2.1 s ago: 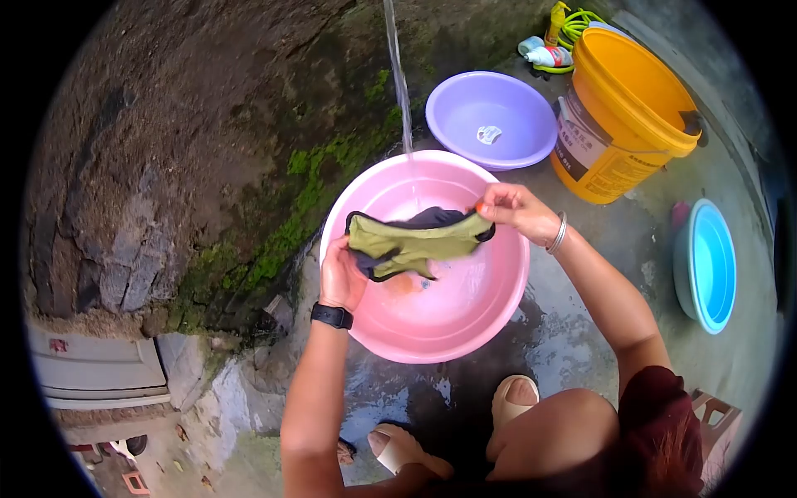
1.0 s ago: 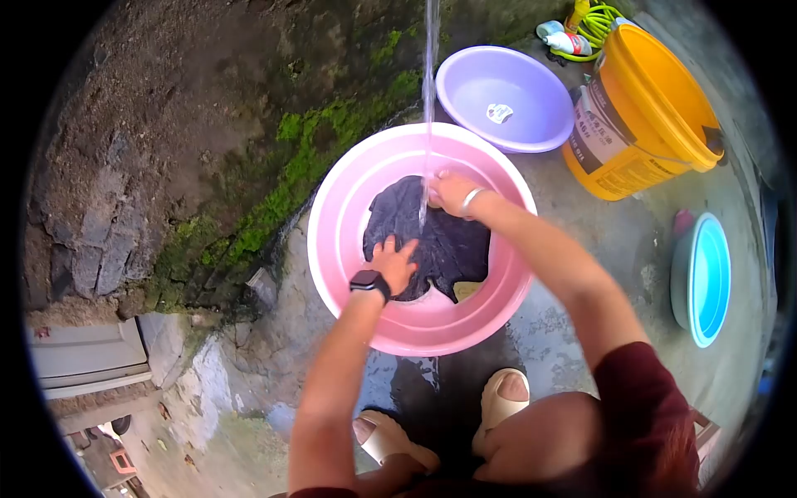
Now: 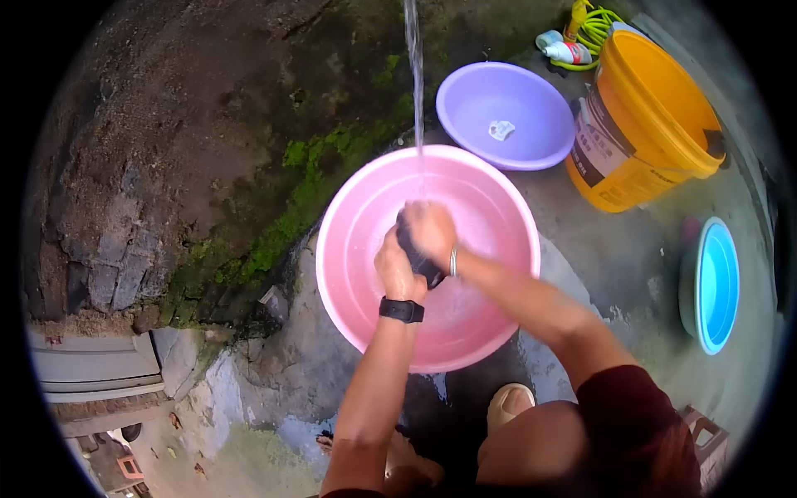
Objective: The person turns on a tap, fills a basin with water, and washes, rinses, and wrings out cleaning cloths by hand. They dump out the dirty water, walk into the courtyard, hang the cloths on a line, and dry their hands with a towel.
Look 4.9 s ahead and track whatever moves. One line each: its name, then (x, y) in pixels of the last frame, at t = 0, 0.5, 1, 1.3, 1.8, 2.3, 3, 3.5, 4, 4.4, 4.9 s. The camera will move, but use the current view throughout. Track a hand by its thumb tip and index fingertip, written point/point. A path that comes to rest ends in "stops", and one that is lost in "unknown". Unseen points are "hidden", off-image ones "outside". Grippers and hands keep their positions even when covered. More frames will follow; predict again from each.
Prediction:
green and dark grey cleaning cloth: (418, 253) (436, 260) (399, 260) (374, 266) (427, 259) (385, 274) (413, 247) (448, 232) (420, 248) (430, 206) (426, 233)
left hand: (393, 227)/(404, 224) (409, 285)/(393, 270) (391, 262)/(384, 257) (357, 256)/(381, 239) (383, 255)/(387, 256) (361, 268)/(385, 258) (377, 248)/(403, 253) (424, 200)/(424, 204) (394, 213)/(424, 213) (413, 193)/(410, 200) (427, 216)/(417, 217)
right hand: (400, 210)/(407, 220) (461, 252)/(461, 245) (428, 237)/(442, 222) (376, 271)/(381, 261) (444, 206)/(447, 193) (363, 286)/(373, 285) (426, 236)/(430, 232) (459, 207)/(441, 200) (417, 236)/(418, 218) (431, 194)/(430, 197) (422, 211)/(403, 211)

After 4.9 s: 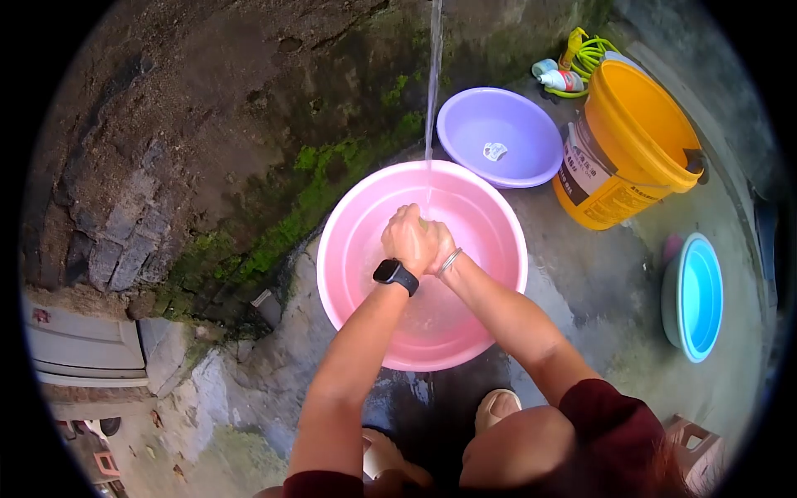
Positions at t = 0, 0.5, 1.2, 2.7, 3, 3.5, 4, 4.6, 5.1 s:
green and dark grey cleaning cloth: (425, 237) (421, 262) (420, 218) (429, 247) (425, 225) (428, 259) (421, 287) (414, 246) (409, 278)
left hand: (426, 222)/(417, 222) (382, 222)/(411, 240) (366, 194)/(364, 206) (414, 228)/(394, 214) (408, 228)/(406, 217) (398, 259)/(406, 235) (398, 272)/(388, 273) (377, 232)/(357, 228) (390, 259)/(396, 268)
right hand: (421, 218)/(403, 218) (449, 224)/(438, 229) (448, 187)/(457, 199) (446, 207)/(445, 201) (452, 182)/(447, 177) (436, 230)/(433, 233) (428, 270)/(434, 256) (445, 228)/(454, 212) (426, 276)/(423, 264)

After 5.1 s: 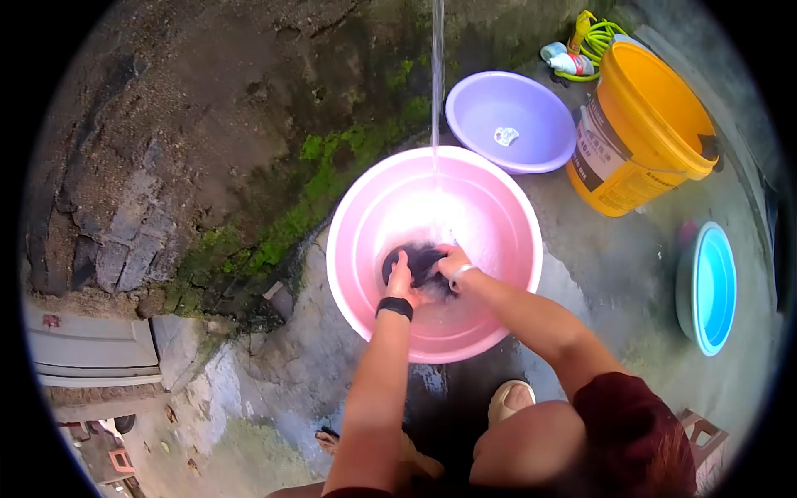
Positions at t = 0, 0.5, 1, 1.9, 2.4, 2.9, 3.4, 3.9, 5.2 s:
green and dark grey cleaning cloth: (421, 268) (446, 247) (436, 248) hidden hidden hidden hidden hidden hidden
left hand: (401, 248)/(408, 257) (429, 232)/(450, 236) (420, 241)/(426, 237) unknown
right hand: (439, 265)/(435, 252) (458, 248)/(447, 215) (431, 236)/(436, 230) unknown

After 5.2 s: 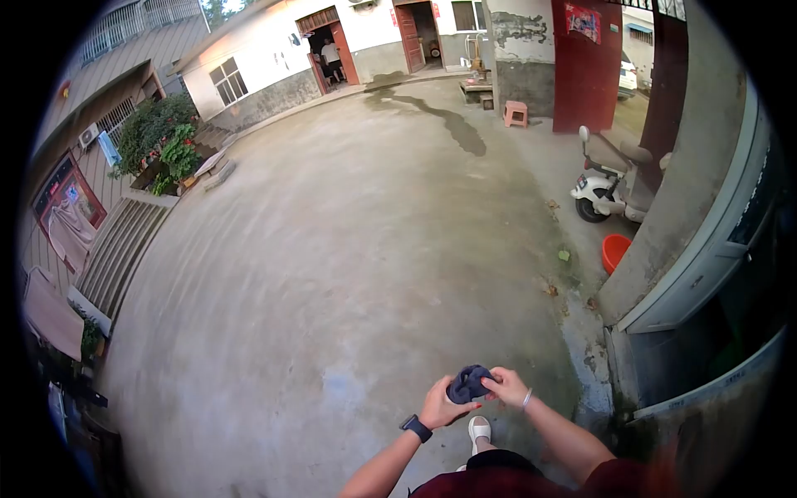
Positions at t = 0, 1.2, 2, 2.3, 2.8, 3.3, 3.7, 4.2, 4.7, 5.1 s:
green and dark grey cleaning cloth: (468, 385) (205, 320) (177, 292) (164, 257) (158, 244) (140, 180) (127, 193) (120, 190) (103, 178) (91, 169)
left hand: (475, 402)/(460, 381) (165, 337)/(179, 323) (144, 288)/(154, 286) (151, 279)/(151, 283) (145, 259)/(146, 261) (130, 201)/(126, 193) (117, 198)/(114, 201) (111, 191)/(111, 187) unknown
right hand: (482, 379)/(482, 379) (225, 308)/(220, 304) (184, 263)/(185, 271) (165, 230)/(168, 233) (159, 219)/(160, 222) (145, 198)/(147, 189) (138, 189)/(139, 182) (130, 179)/(130, 174) unknown

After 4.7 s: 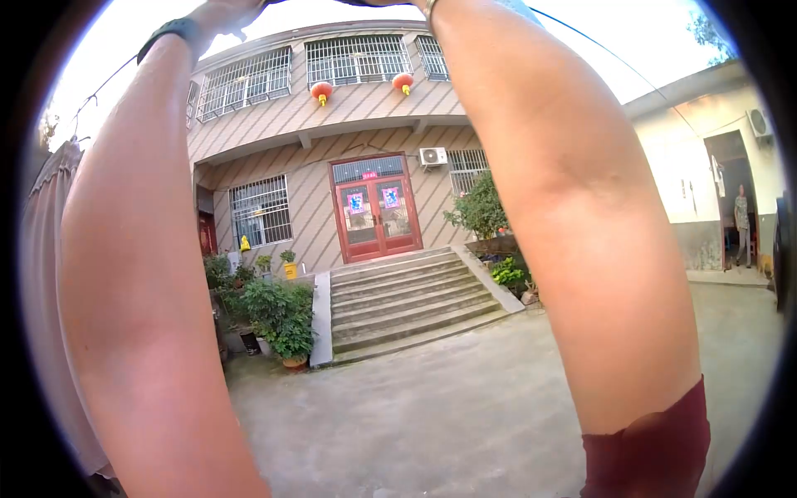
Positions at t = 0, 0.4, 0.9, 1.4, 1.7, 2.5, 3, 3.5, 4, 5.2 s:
green and dark grey cleaning cloth: (354, 105) (316, 34) (310, 23) hidden hidden hidden hidden hidden hidden hidden
light blue towel: (523, 11) (523, 11) (542, 210) outside hidden (679, 485) (691, 494) (698, 488) hidden hidden

